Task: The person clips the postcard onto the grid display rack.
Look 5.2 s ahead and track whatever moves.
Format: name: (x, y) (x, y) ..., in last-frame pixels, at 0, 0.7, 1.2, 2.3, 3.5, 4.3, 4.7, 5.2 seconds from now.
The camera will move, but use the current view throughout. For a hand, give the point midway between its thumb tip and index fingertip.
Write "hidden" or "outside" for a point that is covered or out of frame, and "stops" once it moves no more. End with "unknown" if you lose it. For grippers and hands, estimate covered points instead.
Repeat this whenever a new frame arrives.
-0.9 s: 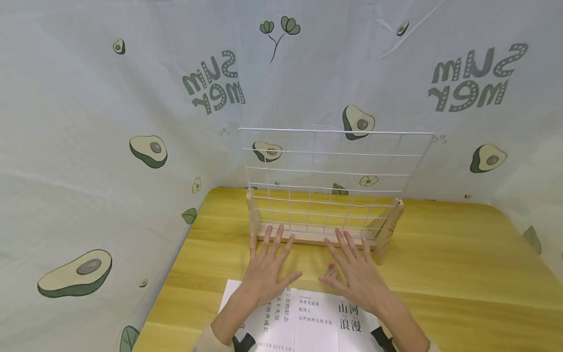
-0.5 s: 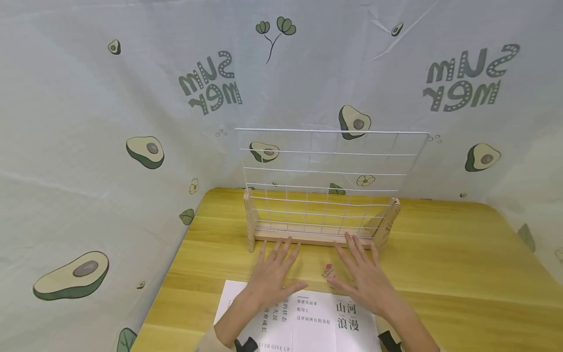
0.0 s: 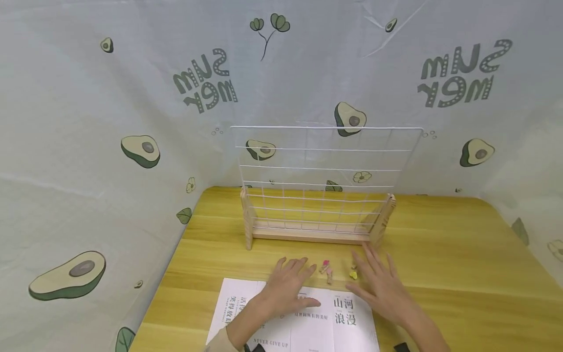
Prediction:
white postcard with large 山河浪漫 text: (355, 324) (355, 324) (355, 324) (355, 319) (317, 267) (275, 203) (268, 178) (267, 165)
wooden clip with light pink heart: (355, 266) (355, 266) (356, 264) (363, 275) (359, 250) (337, 241) (329, 237) (324, 228)
left hand: (330, 287) (351, 314) (349, 314) (354, 298) (314, 244) (267, 184) (261, 157) (259, 143)
right hand: (362, 269) (368, 278) (367, 272) (374, 273) (373, 252) (351, 243) (341, 239) (335, 231)

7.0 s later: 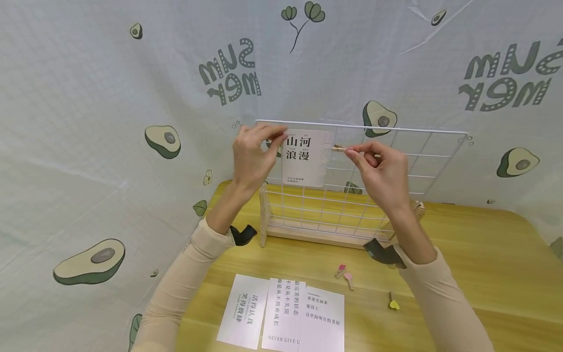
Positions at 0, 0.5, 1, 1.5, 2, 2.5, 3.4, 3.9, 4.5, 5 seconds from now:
white portrait postcard with three thin text lines: (323, 323) (323, 323) (323, 323) (323, 323) (323, 323) (323, 323) (323, 323) (323, 322) (327, 287) (337, 261)
wooden clip with yellow heart: (393, 302) (393, 302) (393, 302) (393, 302) (393, 302) (393, 302) (386, 301) (390, 295) (385, 289) (382, 282)
left hand: (298, 131) (299, 128) (299, 128) (298, 155) (315, 229) (328, 286) (326, 303) (327, 294) (325, 261) (332, 234)
right hand: (359, 152) (354, 149) (354, 149) (372, 167) (389, 235) (404, 291) (399, 304) (401, 294) (397, 297) (396, 290)

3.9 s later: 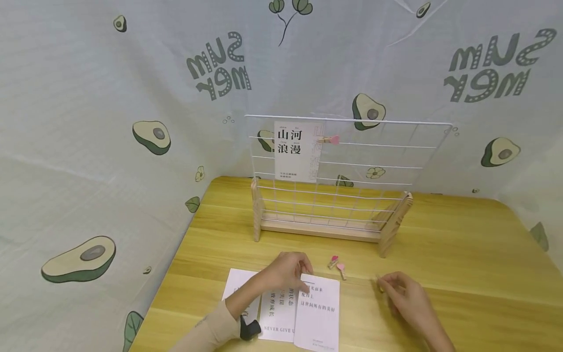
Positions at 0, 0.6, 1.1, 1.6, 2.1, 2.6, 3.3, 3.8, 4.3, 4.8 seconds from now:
white portrait postcard with three thin text lines: (318, 313) (321, 279) (330, 253) (343, 235) (356, 210) (370, 182) (371, 159) (378, 154) stops
wooden clip with yellow heart: (381, 284) (377, 278) (374, 272) (374, 269) (374, 262) (375, 260) (406, 199) (416, 168) (406, 166) (403, 166)
left hand: (320, 285) (318, 253) (325, 227) (336, 207) (350, 181) (369, 154) (372, 130) (378, 125) stops
right hand: (392, 283) (388, 285) (387, 279) (389, 273) (389, 267) (389, 264) (425, 207) (435, 174) (425, 171) (422, 170)

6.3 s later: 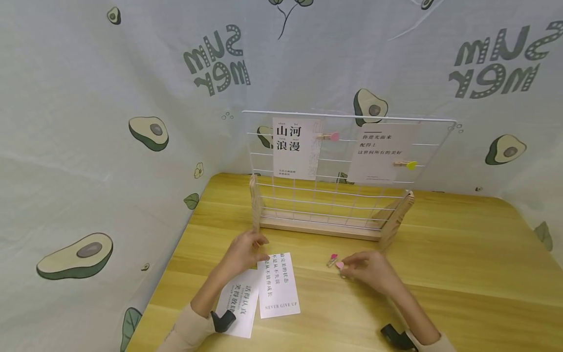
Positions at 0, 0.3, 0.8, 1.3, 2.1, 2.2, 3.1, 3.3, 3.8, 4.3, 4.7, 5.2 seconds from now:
white NEVER GIVE UP postcard: (279, 285) (279, 285) (279, 285) (279, 283) (279, 281) (282, 278) (291, 228) (291, 219) (295, 211) (299, 207) stops
wooden clip with light pink heart: (340, 267) (341, 269) (341, 269) (343, 271) (346, 266) (345, 264) (345, 259) (345, 258) (343, 259) (343, 259) (341, 256) (336, 227)
left hand: (278, 253) (277, 262) (275, 268) (276, 268) (272, 258) (272, 256) (269, 231) (271, 226) (276, 221) (280, 218) stops
right hand: (352, 269) (351, 271) (352, 271) (352, 273) (353, 265) (353, 263) (356, 260) (355, 260) (353, 261) (353, 261) (353, 257) (349, 229)

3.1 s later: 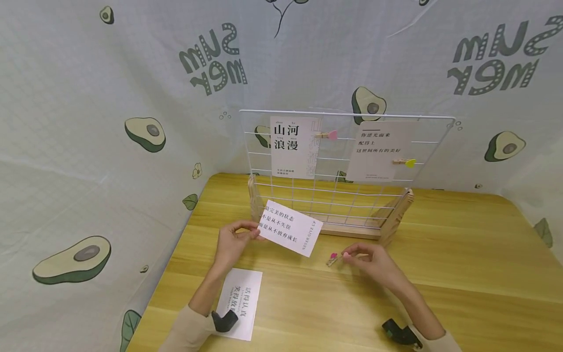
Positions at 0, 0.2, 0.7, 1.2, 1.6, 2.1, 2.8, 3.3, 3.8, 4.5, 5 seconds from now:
white NEVER GIVE UP postcard: (289, 228) (290, 219) (294, 211) (298, 207) (300, 205) (302, 205) (301, 204) stops
wooden clip with light pink heart: (345, 258) (345, 258) (343, 259) (343, 259) (341, 256) (336, 227) (321, 191) (318, 190) stops
left hand: (268, 231) (270, 226) (275, 221) (279, 218) (280, 216) (282, 216) (284, 214) (284, 214) (285, 212) stops
right hand: (355, 259) (355, 260) (353, 260) (353, 260) (352, 256) (349, 229) (333, 192) (327, 189) stops

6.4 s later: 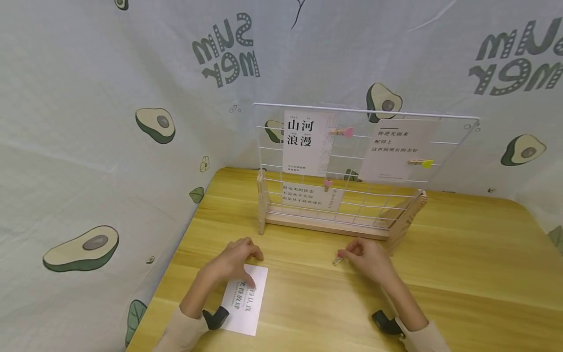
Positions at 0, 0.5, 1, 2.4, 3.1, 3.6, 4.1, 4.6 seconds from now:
white postcard with two green text lines: (243, 299) (243, 299) (244, 302) (283, 256) (311, 233) (339, 231) (350, 222) (358, 216)
left hand: (268, 276) (257, 283) (256, 285) (268, 245) (292, 235) (318, 229) (331, 214) (338, 212)
right hand: (354, 255) (354, 260) (353, 261) (356, 258) (356, 268) (355, 267) (356, 263) (356, 270)

